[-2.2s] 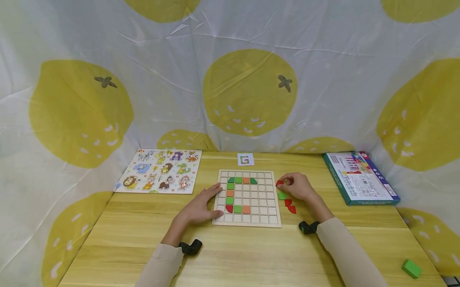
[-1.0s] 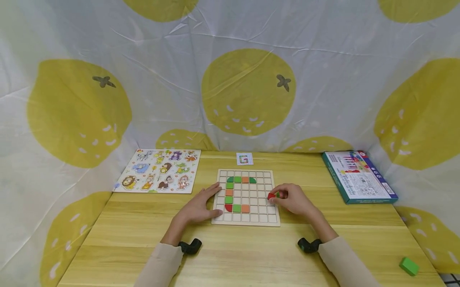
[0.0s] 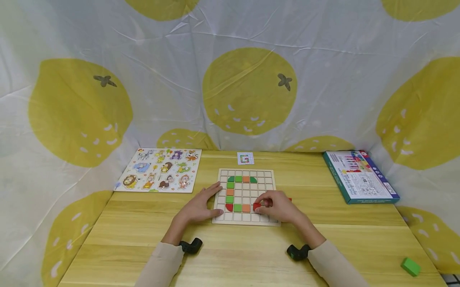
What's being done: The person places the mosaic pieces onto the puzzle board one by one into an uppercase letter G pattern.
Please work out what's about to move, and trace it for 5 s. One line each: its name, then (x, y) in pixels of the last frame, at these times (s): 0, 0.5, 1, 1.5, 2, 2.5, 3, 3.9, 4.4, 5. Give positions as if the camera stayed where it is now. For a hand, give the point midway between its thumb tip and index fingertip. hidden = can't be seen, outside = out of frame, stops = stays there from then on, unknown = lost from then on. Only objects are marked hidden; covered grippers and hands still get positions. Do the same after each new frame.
light green square mosaic piece: (282, 194) (282, 194) (282, 194) (281, 194) (281, 194) (283, 194) (284, 191) (283, 192) (282, 190) (271, 193)
right hand: (251, 209) (249, 210) (250, 209) (257, 203) (272, 197) (277, 194) (280, 192) (280, 193) (279, 193) (268, 195)

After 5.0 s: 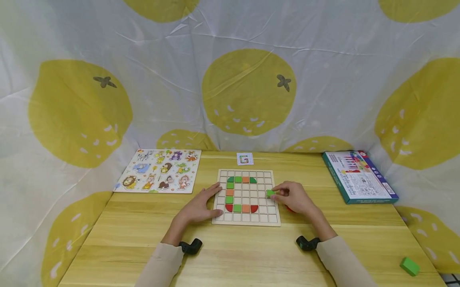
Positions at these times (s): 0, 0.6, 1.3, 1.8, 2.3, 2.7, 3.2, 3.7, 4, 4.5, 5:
light green square mosaic piece: (270, 193) (259, 197) (255, 200) stops
right hand: (268, 196) (256, 200) (252, 202) (251, 202) (253, 200) (264, 199) (277, 200) (285, 204) (290, 206) stops

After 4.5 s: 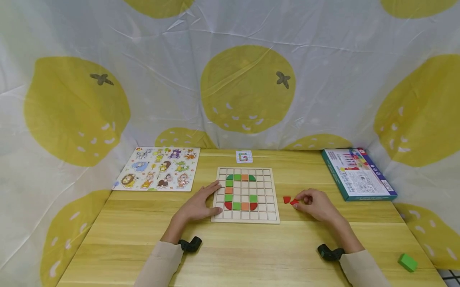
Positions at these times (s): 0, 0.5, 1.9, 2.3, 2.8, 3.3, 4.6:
red quarter-circle mosaic piece: (294, 203) (295, 200) (297, 199) (297, 198) (296, 196) (283, 190) (253, 190)
right hand: (291, 204) (291, 202) (295, 202) (294, 199) (292, 198) (278, 194) (247, 192)

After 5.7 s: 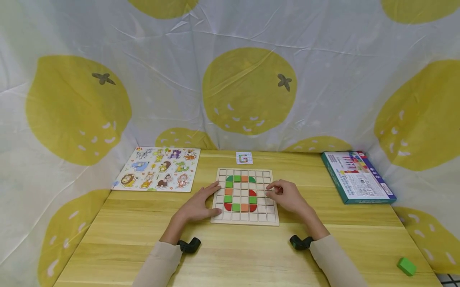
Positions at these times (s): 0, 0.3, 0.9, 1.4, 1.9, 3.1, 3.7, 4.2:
red quarter-circle mosaic piece: (286, 201) (286, 201) (288, 198) (290, 196) (290, 196) (268, 189) (250, 190) (245, 192)
right hand: (262, 193) (274, 194) (285, 201) (285, 199) (287, 198) (265, 191) (247, 193) (241, 193)

